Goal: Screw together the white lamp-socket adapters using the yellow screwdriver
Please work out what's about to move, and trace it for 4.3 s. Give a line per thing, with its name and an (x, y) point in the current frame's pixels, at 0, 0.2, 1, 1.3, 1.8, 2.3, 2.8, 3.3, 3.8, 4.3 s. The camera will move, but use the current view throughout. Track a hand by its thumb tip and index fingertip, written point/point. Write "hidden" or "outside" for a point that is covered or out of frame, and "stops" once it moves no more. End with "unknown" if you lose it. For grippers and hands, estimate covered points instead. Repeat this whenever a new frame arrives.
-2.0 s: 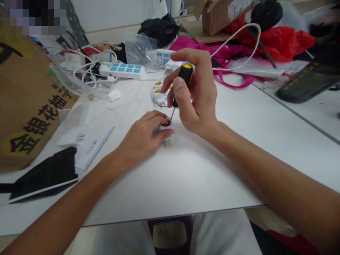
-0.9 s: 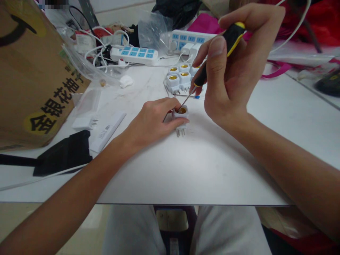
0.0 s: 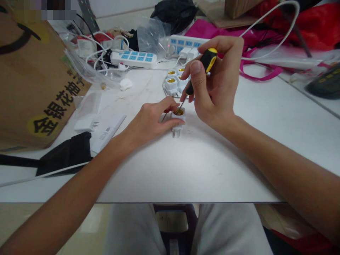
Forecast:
yellow and black screwdriver: (199, 74) (198, 74) (197, 75) (194, 75) (194, 76) (194, 74) (194, 76) (195, 75) (192, 75) (195, 76)
right hand: (192, 70)/(200, 56) (194, 68)/(199, 56) (195, 70)/(196, 58) (185, 72)/(189, 60) (197, 64)/(184, 48) (189, 70)/(191, 52) (187, 71)/(187, 55) (189, 70)/(186, 57) (181, 76)/(182, 60) (194, 66)/(188, 63)

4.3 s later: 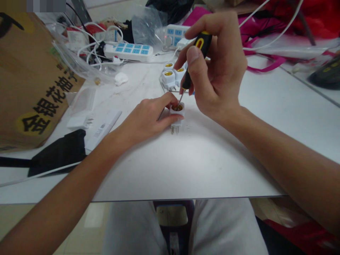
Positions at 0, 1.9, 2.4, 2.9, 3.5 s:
yellow and black screwdriver: (193, 62) hidden (205, 63) (203, 66) (202, 67)

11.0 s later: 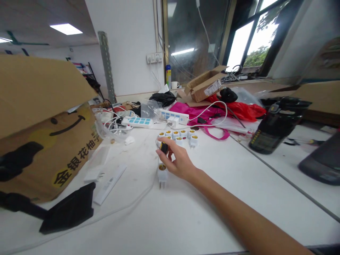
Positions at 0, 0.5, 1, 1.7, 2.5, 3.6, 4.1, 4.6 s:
yellow and black screwdriver: (164, 151) (163, 152) (163, 152) (169, 146) (181, 155) (161, 146) (162, 147) (160, 149)
white lamp-socket adapter: (162, 174) (162, 174) (162, 174) (162, 168) (160, 168) (163, 172) stops
right hand: (158, 154)/(157, 142) (156, 155)/(157, 142) (158, 154)/(156, 139) (162, 148)/(166, 135) (177, 155)/(181, 145) (157, 147)/(158, 138) (160, 145)/(161, 139) (158, 145)/(157, 138)

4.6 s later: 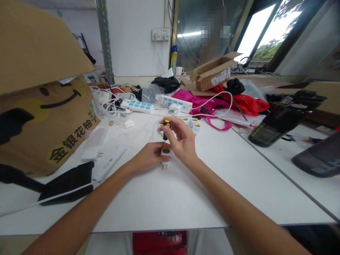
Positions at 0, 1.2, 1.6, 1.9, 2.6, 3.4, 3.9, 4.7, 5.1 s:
yellow and black screwdriver: (166, 132) (169, 131) (167, 132) (168, 131) (166, 131) (167, 129) (172, 129) (172, 131) (169, 131)
left hand: (172, 160)/(172, 154) (171, 159)/(172, 152) (171, 159)/(171, 153) (171, 159)/(172, 152) (172, 159)/(172, 154) (168, 145)/(173, 148) (170, 146)/(173, 147) (170, 149)/(173, 147) (172, 153)/(171, 149)
right hand: (164, 128)/(163, 120) (165, 126)/(167, 121) (159, 131)/(162, 124) (166, 126)/(164, 117) (162, 125)/(158, 122) (169, 127)/(165, 119) (171, 125)/(169, 122) (167, 127)/(169, 125) (170, 126)/(167, 123)

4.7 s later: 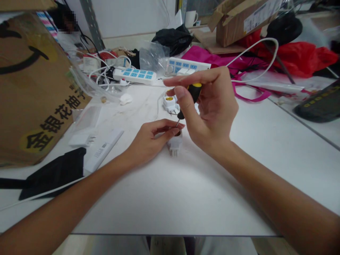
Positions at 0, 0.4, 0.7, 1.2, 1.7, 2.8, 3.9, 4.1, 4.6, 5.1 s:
yellow and black screwdriver: (188, 101) (182, 101) (182, 101) (182, 102) (184, 102) (181, 100) (180, 101) (183, 101) (200, 97) (196, 101)
left hand: (181, 131)/(184, 128) (184, 137)/(182, 131) (183, 139)/(177, 132) (182, 140)/(176, 137) (182, 140)/(176, 137) (181, 141)/(173, 135) (180, 143)/(173, 137) stops
right hand: (178, 92)/(183, 89) (184, 91)/(179, 85) (186, 91)/(176, 84) (179, 95)/(177, 86) (180, 96)/(186, 86) (187, 93)/(178, 82) (171, 104)/(171, 78) (175, 101)/(175, 73) (205, 80)/(204, 74) (203, 85)/(198, 78)

